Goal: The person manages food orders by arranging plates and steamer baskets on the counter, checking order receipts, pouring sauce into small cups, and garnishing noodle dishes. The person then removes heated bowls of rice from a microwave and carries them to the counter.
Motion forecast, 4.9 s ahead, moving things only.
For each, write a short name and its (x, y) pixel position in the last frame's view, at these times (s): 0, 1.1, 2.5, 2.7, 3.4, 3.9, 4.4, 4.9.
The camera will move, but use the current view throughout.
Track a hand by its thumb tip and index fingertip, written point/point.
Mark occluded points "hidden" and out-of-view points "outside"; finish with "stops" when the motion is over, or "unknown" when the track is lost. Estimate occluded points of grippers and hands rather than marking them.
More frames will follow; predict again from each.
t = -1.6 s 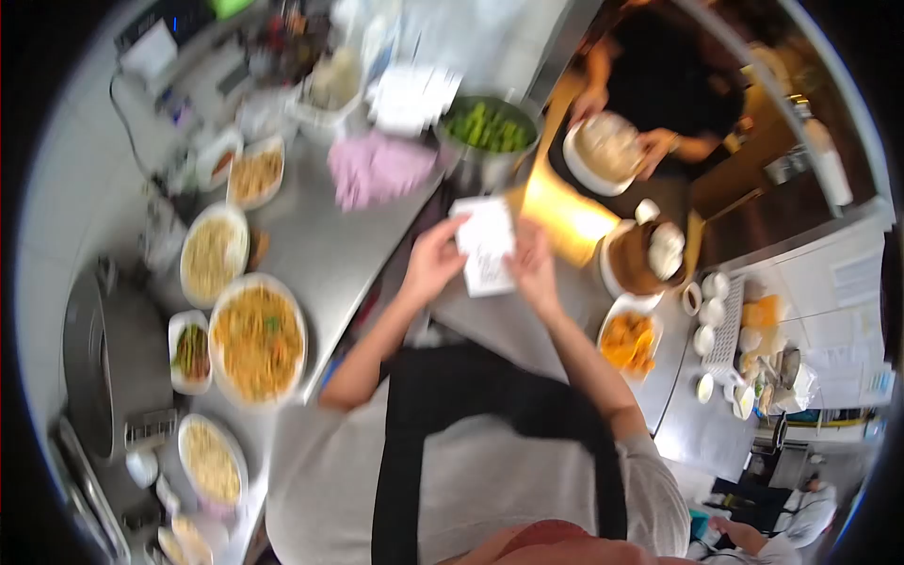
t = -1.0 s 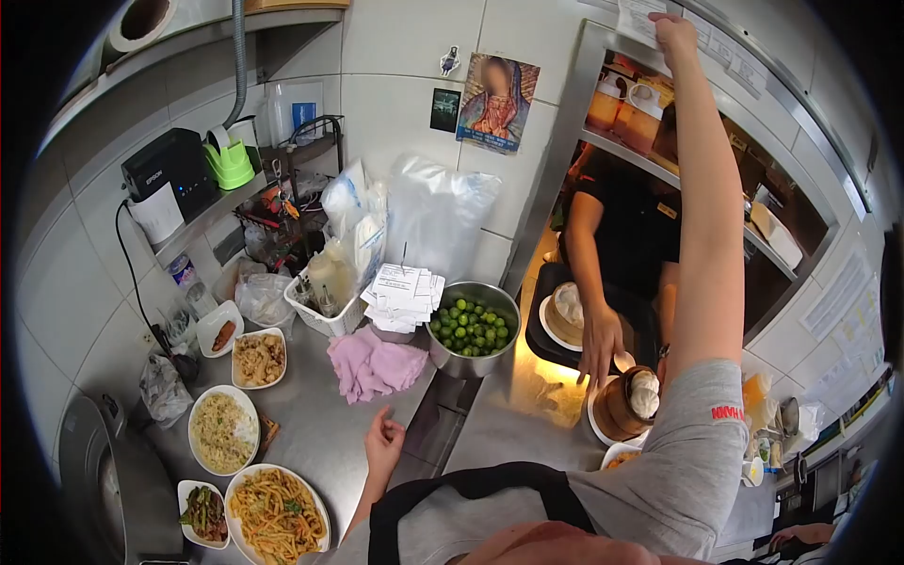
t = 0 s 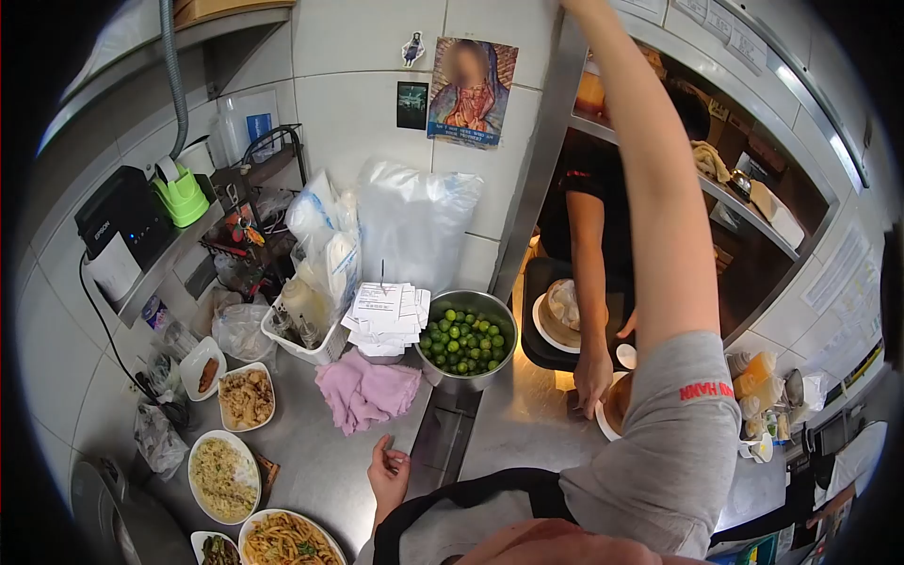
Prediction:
white paper order receipt: hidden hidden hidden hidden hidden (491, 448) (403, 316) (386, 308)
square white dish of fried meat: (246, 398) (246, 398) hidden (521, 469) (546, 417) stops
small white sauce cup: hidden hidden hidden hidden hidden hidden (706, 425) (639, 463)

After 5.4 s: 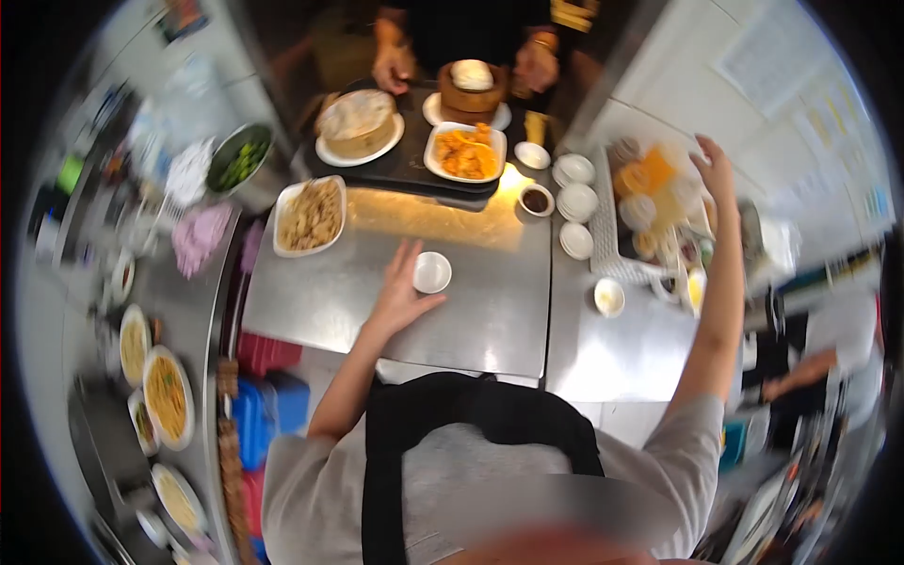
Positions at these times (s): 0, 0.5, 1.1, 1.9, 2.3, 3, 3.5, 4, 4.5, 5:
small white sauce cup: (431, 273) (448, 276) (448, 281) (380, 325) (366, 309) (531, 328) (557, 317) (530, 289) (519, 280) (520, 276)
large orange sauce squeeze bottle: (658, 168) (658, 168) (755, 175) (502, 317) (507, 309) (602, 379) (617, 375) (704, 317) (706, 150) (665, 164)
left hand: (433, 294)/(413, 241) (465, 291)/(424, 248) (469, 294)/(419, 252) (401, 348)/(355, 280) (389, 336)/(337, 257) (529, 353)/(541, 285) (556, 343)/(562, 274) (535, 314)/(532, 252) (524, 303)/(512, 242) (523, 299)/(510, 238)
right hand: (691, 155)/(696, 137) (670, 148)/(682, 126) (781, 208)/(781, 216) (500, 318)/(563, 279) (488, 325)/(547, 272) (592, 387)/(591, 326) (611, 384)/(614, 326) (700, 334)/(726, 294) (710, 148)/(731, 139) (674, 187)/(668, 180)

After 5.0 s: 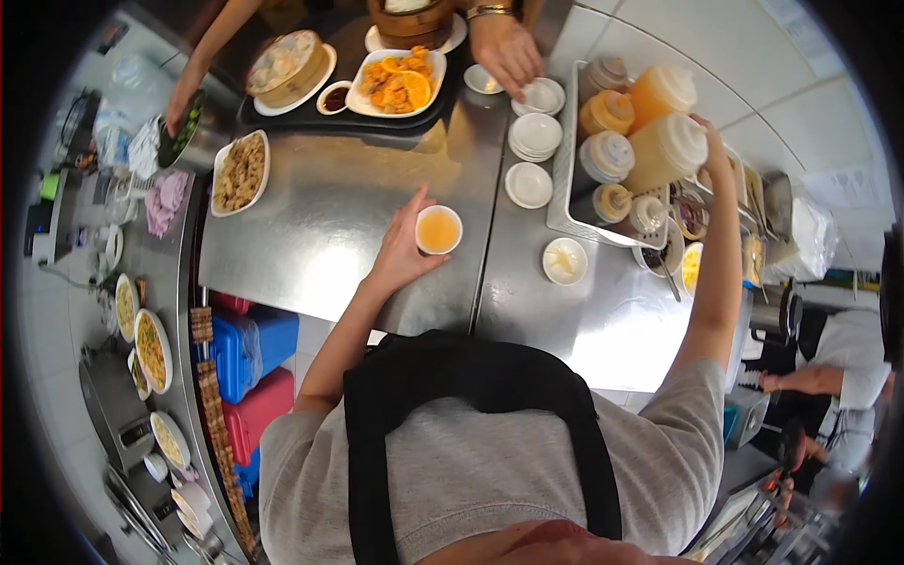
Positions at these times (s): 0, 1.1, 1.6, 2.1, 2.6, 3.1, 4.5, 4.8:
small white sauce cup: (438, 230) (436, 231) (437, 228) (435, 226) (434, 226) (433, 228) (433, 202) (433, 202)
small dark sauce squeeze bottle: (605, 205) (605, 205) (605, 205) (631, 228) (478, 291) (489, 290) (622, 223) (622, 223)
left hand: (444, 257)/(424, 186) (445, 262)/(425, 194) (440, 255)/(425, 188) (438, 254)/(421, 184) (435, 255)/(417, 183) (435, 254)/(416, 182) (389, 267)/(382, 230) (354, 303)/(356, 287)
right hand: (679, 129)/(673, 120) (435, 234)/(430, 221) (586, 202)/(628, 216) (648, 207)/(683, 204) (447, 284)/(482, 263) (462, 287)/(490, 268) (651, 257)/(659, 249) (693, 154)/(690, 148)

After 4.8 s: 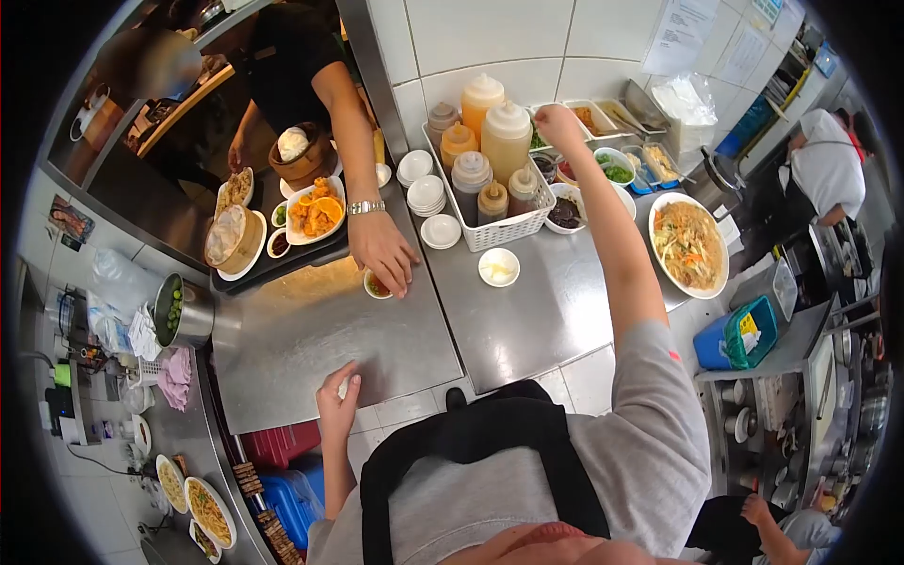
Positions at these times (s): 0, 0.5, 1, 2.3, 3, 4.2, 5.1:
large white plate of thin noodles with vegetables: (688, 246) (688, 246) (688, 246) (485, 404) (326, 390) (264, 334) (264, 334)
left hand: (354, 378)/(351, 366) (453, 384)/(443, 369) (650, 285)/(640, 274) (496, 461)/(472, 445) (340, 441)/(326, 427) (266, 442)/(265, 433) outside
right hand: (537, 126)/(534, 123) (523, 110)/(521, 110) (701, 229)/(698, 225) (543, 119)/(539, 121) (357, 308)/(348, 302) (253, 329)/(244, 323) (203, 454)/(188, 446)

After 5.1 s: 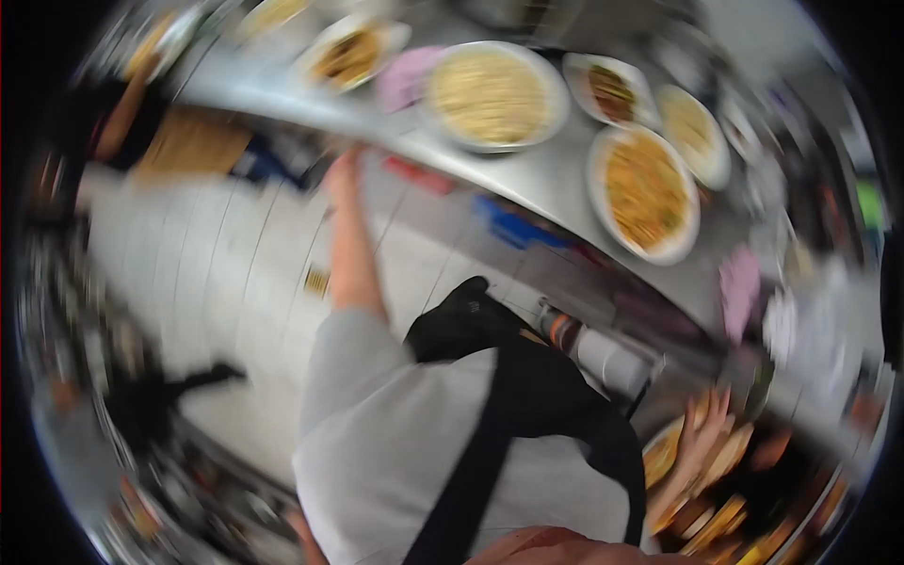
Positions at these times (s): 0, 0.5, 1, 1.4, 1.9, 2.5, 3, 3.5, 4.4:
wooden clothespin: hidden hidden (553, 300) (707, 444) (692, 466) stops
white paper order receipt: hidden hidden hidden hidden hidden hidden (708, 293) (703, 290) (779, 334)
left hand: (345, 151)/(348, 144) (345, 147)/(358, 142) (566, 312)/(561, 304) (722, 450)/(721, 447) (702, 488)/(710, 480) (746, 357)/(759, 350) (711, 285)/(720, 269) (695, 299)/(713, 284) (786, 329)/(794, 328)
right hand: (693, 402)/(714, 386) (660, 433)/(681, 425) (617, 465)/(625, 455) (611, 496)/(620, 491) (622, 515)/(629, 513) unknown

